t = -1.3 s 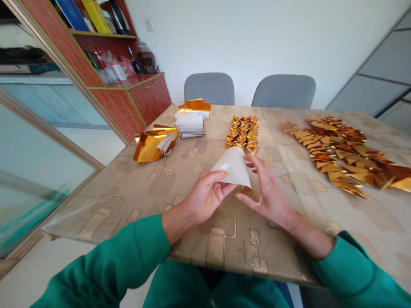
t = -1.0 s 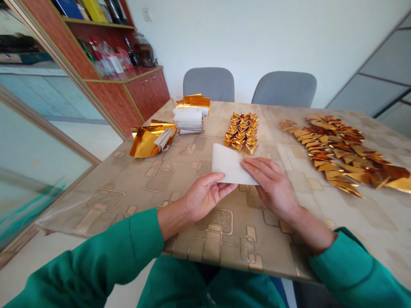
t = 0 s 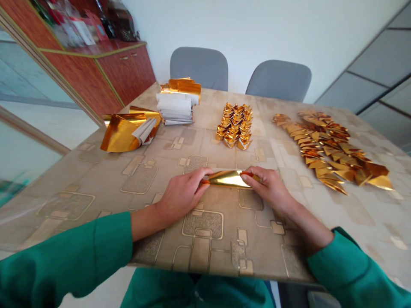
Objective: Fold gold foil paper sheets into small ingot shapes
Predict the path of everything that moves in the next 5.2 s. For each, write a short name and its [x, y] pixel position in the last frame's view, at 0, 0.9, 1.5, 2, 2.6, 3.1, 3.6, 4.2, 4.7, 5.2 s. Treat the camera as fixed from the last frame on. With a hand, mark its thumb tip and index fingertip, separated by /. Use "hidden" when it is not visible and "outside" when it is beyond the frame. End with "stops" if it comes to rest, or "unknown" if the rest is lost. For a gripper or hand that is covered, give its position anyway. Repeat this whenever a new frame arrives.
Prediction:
left hand: [207, 185]/[213, 174] [226, 223]/[231, 186] [227, 222]/[231, 186] [226, 222]/[228, 188] [227, 218]/[228, 186] [209, 216]/[216, 188] [204, 215]/[211, 189] [211, 189]/[212, 184] [214, 187]/[214, 182] [218, 193]/[222, 187]
right hand: [242, 177]/[243, 182] [240, 172]/[243, 178] [241, 171]/[244, 175] [239, 170]/[243, 173] [232, 195]/[230, 186] [238, 201]/[234, 187] [232, 203]/[230, 187] [230, 189]/[233, 186] [228, 182]/[230, 188] [226, 187]/[229, 189]

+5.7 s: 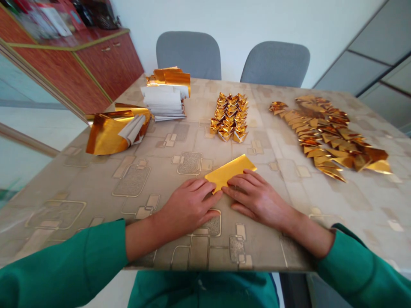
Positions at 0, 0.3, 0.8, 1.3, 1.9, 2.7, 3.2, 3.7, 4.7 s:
gold foil paper sheet with white back: [229, 172] [228, 175] [227, 175] [222, 173] [220, 173] [221, 174] [220, 173] [232, 171] [234, 172]
left hand: [218, 214]/[221, 195] [213, 215]/[216, 198] [212, 206]/[212, 196] [205, 184]/[210, 185] [209, 179]/[207, 175] [208, 171]/[203, 171] [214, 188]/[218, 185] [211, 190]/[224, 182] [210, 189]/[229, 184]
right hand: [232, 204]/[223, 189] [254, 187]/[246, 178] [247, 182]/[249, 178] [214, 188]/[220, 188] [224, 173]/[227, 182] [228, 173]/[227, 178] [226, 171]/[226, 177] [232, 198]/[224, 187] [237, 196]/[230, 193]

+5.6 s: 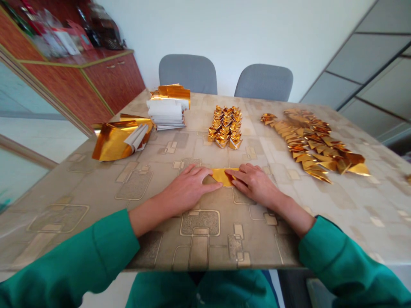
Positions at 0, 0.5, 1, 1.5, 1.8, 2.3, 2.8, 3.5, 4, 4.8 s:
gold foil paper sheet with white back: [223, 176] [225, 176] [227, 179] [225, 183] [223, 187] [216, 171] [216, 179] [212, 177] [212, 177] [217, 177]
left hand: [204, 187]/[222, 186] [204, 188]/[220, 186] [213, 187]/[215, 179] [211, 179]/[213, 178] [213, 184]/[220, 180] [219, 187]/[220, 189] [206, 201]/[205, 196] [201, 203]/[206, 193] [204, 210]/[205, 197] [208, 214]/[211, 197]
right hand: [233, 180]/[226, 172] [235, 175]/[230, 171] [239, 183]/[237, 172] [236, 185]/[231, 178] [233, 186]/[227, 190] [234, 185]/[226, 170] [220, 195]/[220, 197] [215, 184]/[219, 188] [214, 184]/[219, 186] [217, 200]/[214, 195]

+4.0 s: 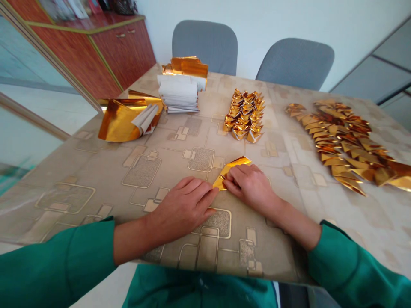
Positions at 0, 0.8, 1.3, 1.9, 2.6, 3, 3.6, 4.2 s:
gold foil paper sheet with white back: [226, 172] [232, 173] [233, 173] [234, 176] [230, 176] [227, 176] [230, 176] [230, 181]
left hand: [215, 208]/[216, 193] [219, 212]/[222, 194] [210, 211]/[217, 194] [210, 205]/[219, 195] [217, 190]/[220, 186] [218, 213]/[225, 190] [219, 188]/[219, 185] [220, 177]/[226, 167]
right hand: [226, 180]/[231, 183] [229, 199]/[226, 192] [240, 197]/[232, 191] [247, 182]/[239, 171] [238, 176]/[236, 174] [230, 183]/[235, 173] [239, 174]/[235, 172] [242, 177]/[242, 180]

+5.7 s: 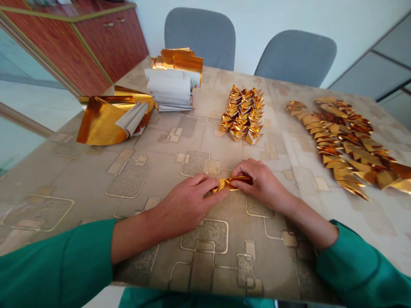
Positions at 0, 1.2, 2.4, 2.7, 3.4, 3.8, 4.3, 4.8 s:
gold foil paper sheet with white back: [226, 183] [229, 185] [229, 185] [229, 185] [233, 186] [232, 183] [224, 182] [216, 193]
left hand: [211, 202]/[228, 190] [212, 202]/[226, 190] [205, 211]/[223, 195] [211, 220]/[224, 193] [218, 217]/[230, 188] [207, 214]/[223, 189] [204, 210]/[215, 184] [209, 207]/[215, 189]
right hand: [232, 181]/[236, 182] [231, 183]/[234, 185] [239, 185]/[239, 184] [232, 204]/[231, 190] [238, 199]/[233, 182] [246, 191]/[241, 181] [243, 185]/[239, 180] [235, 198]/[227, 189]

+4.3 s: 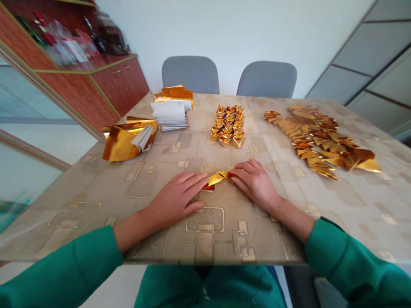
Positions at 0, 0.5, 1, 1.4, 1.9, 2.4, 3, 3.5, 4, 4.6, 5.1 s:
gold foil paper sheet with white back: [217, 178] [212, 187] [211, 191] [213, 188] [215, 189] [218, 186] [216, 190] [214, 190] [209, 191] [211, 193] [223, 176]
left hand: [203, 201]/[210, 180] [207, 199]/[211, 185] [197, 202]/[204, 198] [210, 213]/[215, 199] [208, 209]/[217, 197] [210, 208]/[217, 200] [209, 209]/[216, 199] [201, 217]/[212, 199] [188, 224]/[202, 203] [209, 193]/[206, 191] [220, 176]/[218, 181]
right hand: [232, 178]/[229, 175] [226, 188]/[220, 183] [220, 188]/[218, 188] [220, 186]/[220, 187] [222, 186]/[223, 185] [228, 199]/[223, 193] [218, 181]/[219, 181] [219, 181]/[221, 180] [217, 183]/[220, 179] [215, 184]/[217, 185] [226, 175]/[228, 178]

